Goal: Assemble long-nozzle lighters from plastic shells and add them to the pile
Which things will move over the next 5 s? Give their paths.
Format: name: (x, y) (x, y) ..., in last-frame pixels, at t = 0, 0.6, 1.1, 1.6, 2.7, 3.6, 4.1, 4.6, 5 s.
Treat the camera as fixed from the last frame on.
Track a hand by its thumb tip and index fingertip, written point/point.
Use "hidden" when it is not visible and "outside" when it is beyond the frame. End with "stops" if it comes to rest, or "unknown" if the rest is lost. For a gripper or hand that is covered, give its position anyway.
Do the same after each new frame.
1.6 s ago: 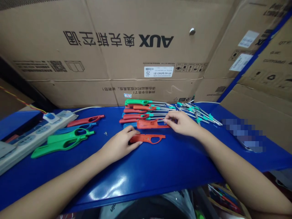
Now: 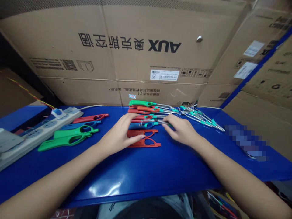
metal nozzle with teal collar and wires: (162, 122) (155, 134) (153, 136) (153, 140) (167, 135) (167, 141) (162, 143) (165, 142) (160, 144)
left hand: (144, 137)/(142, 117) (147, 137)/(149, 134) (147, 140)/(149, 138) (146, 144)/(150, 143) (143, 136)/(145, 134) (141, 138)/(145, 140) (142, 141)/(144, 144) (142, 142)/(145, 144) (140, 145)/(143, 143)
right hand: (164, 125)/(163, 123) (159, 137)/(154, 133) (159, 139)/(154, 134) (156, 142)/(154, 139) (162, 137)/(156, 135) (162, 145)/(159, 145) (160, 145)/(162, 147) (163, 145)/(157, 144) (156, 147)/(153, 146)

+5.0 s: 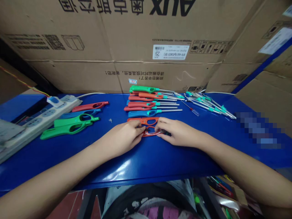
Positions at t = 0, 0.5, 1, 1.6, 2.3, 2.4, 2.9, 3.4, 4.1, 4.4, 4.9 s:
orange lighter shell half (base): (146, 133) (145, 133) (146, 133) (147, 132) (147, 134) (147, 134) (150, 133) (152, 131) (150, 131) (151, 130) (153, 133)
metal nozzle with teal collar and wires: (164, 133) (165, 134) (165, 134) (164, 133) (167, 129) (167, 129) (166, 129) (165, 130) (165, 131) (165, 132) (182, 133)
left hand: (142, 134)/(145, 131) (140, 137)/(143, 135) (142, 136)/(145, 129) (137, 137)/(144, 129) (147, 138)/(156, 129) (147, 138)/(157, 129) (149, 137)/(155, 131) (149, 136)/(155, 134) (149, 136)/(152, 135) (149, 137)/(152, 135) (150, 138)/(156, 136)
right hand: (160, 136)/(156, 134) (161, 135)/(160, 135) (161, 137)/(160, 136) (161, 137)/(160, 136) (164, 136)/(163, 132) (164, 136)/(164, 131) (164, 136)/(162, 131) (164, 136)/(160, 133) (164, 135)/(160, 133) (164, 136)/(159, 135) (192, 103)/(191, 96)

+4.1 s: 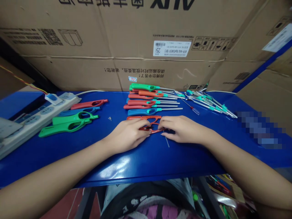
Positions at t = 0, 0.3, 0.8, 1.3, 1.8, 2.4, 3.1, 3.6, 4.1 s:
orange lighter shell half (base): (150, 130) (150, 129) (152, 132) (154, 131) (154, 132) (153, 133) (152, 134) (151, 133) (147, 136)
metal nozzle with teal collar and wires: (165, 130) (165, 131) (182, 132) (182, 132) (182, 132) (182, 132) (182, 132) (182, 132) hidden
teal plastic trigger: hidden hidden hidden hidden hidden hidden (185, 106) (178, 118) (158, 131)
left hand: (148, 135)/(152, 134) (148, 135)/(152, 134) (150, 137)/(156, 135) (147, 137)/(155, 134) (148, 137)/(154, 134) (147, 137)/(154, 133) (147, 138)/(156, 132) (147, 134)/(155, 128) (153, 141)/(154, 132)
right hand: (164, 134)/(160, 132) (163, 135)/(159, 134) (193, 102)/(191, 95) (197, 101)/(193, 96) (196, 99)/(193, 96) (203, 102)/(198, 98) (182, 103)/(181, 105) (178, 122)/(183, 120) (166, 131)/(165, 133)

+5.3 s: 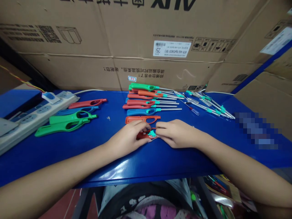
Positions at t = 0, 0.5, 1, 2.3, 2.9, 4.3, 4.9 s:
orange lighter shell half (base): (143, 136) (147, 137) (149, 135) (153, 134) stops
metal nozzle with teal collar and wires: hidden (186, 127) (189, 127) (194, 127) stops
left hand: (151, 139)/(151, 133) (147, 139)/(153, 134) (148, 139)/(154, 135) (145, 139)/(154, 133) (154, 124)/(156, 124) (153, 127)/(153, 131) (153, 128)/(153, 131)
right hand: (159, 136)/(160, 138) (162, 138)/(160, 138) (159, 135)/(160, 138) (194, 99)/(193, 101) (153, 135)/(154, 131) (155, 127)/(154, 129) (156, 127)/(154, 129)

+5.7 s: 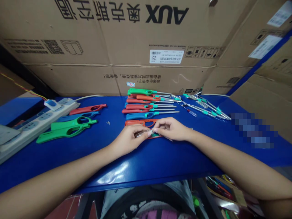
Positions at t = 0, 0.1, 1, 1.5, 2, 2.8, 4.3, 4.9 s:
small clear gas tank with valve: (148, 132) (148, 131) (149, 132) (149, 132) (150, 131) (144, 132) (143, 138) (143, 138)
left hand: (152, 133)/(153, 136) (152, 134)/(152, 133) (152, 135)/(153, 135) (152, 136)/(154, 135) (152, 135)/(152, 136) (149, 135)/(149, 132) (143, 138)/(146, 139) (142, 138)/(145, 139)
right hand: (152, 131)/(154, 133) (153, 129)/(155, 131) (153, 131)/(157, 131) (152, 133)/(157, 133) (154, 127)/(158, 130) (154, 124)/(157, 127) (157, 144)/(146, 139) (158, 143)/(146, 138)

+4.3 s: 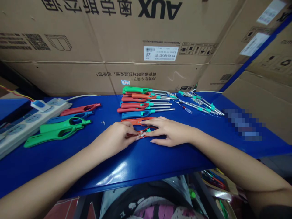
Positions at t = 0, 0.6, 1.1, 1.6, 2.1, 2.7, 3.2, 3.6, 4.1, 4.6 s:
metal nozzle with teal collar and wires: hidden hidden hidden (179, 123) (180, 121) (176, 121) (181, 123) (165, 131) stops
left hand: (139, 137)/(142, 137) (138, 137)/(141, 137) (138, 136)/(139, 137) (138, 136)/(136, 137) (138, 136)/(139, 139) (139, 137)/(139, 140) (138, 137)/(138, 139) (138, 138)/(140, 140) (139, 141)/(142, 134) (145, 143)/(153, 137)
right hand: (153, 142)/(142, 137) (154, 141)/(142, 136) (155, 142)/(142, 136) (154, 142)/(142, 136) (155, 144)/(142, 136) (157, 148)/(142, 137) (157, 148)/(143, 138) (159, 134)/(156, 134) (159, 134)/(158, 135) (159, 133)/(158, 137)

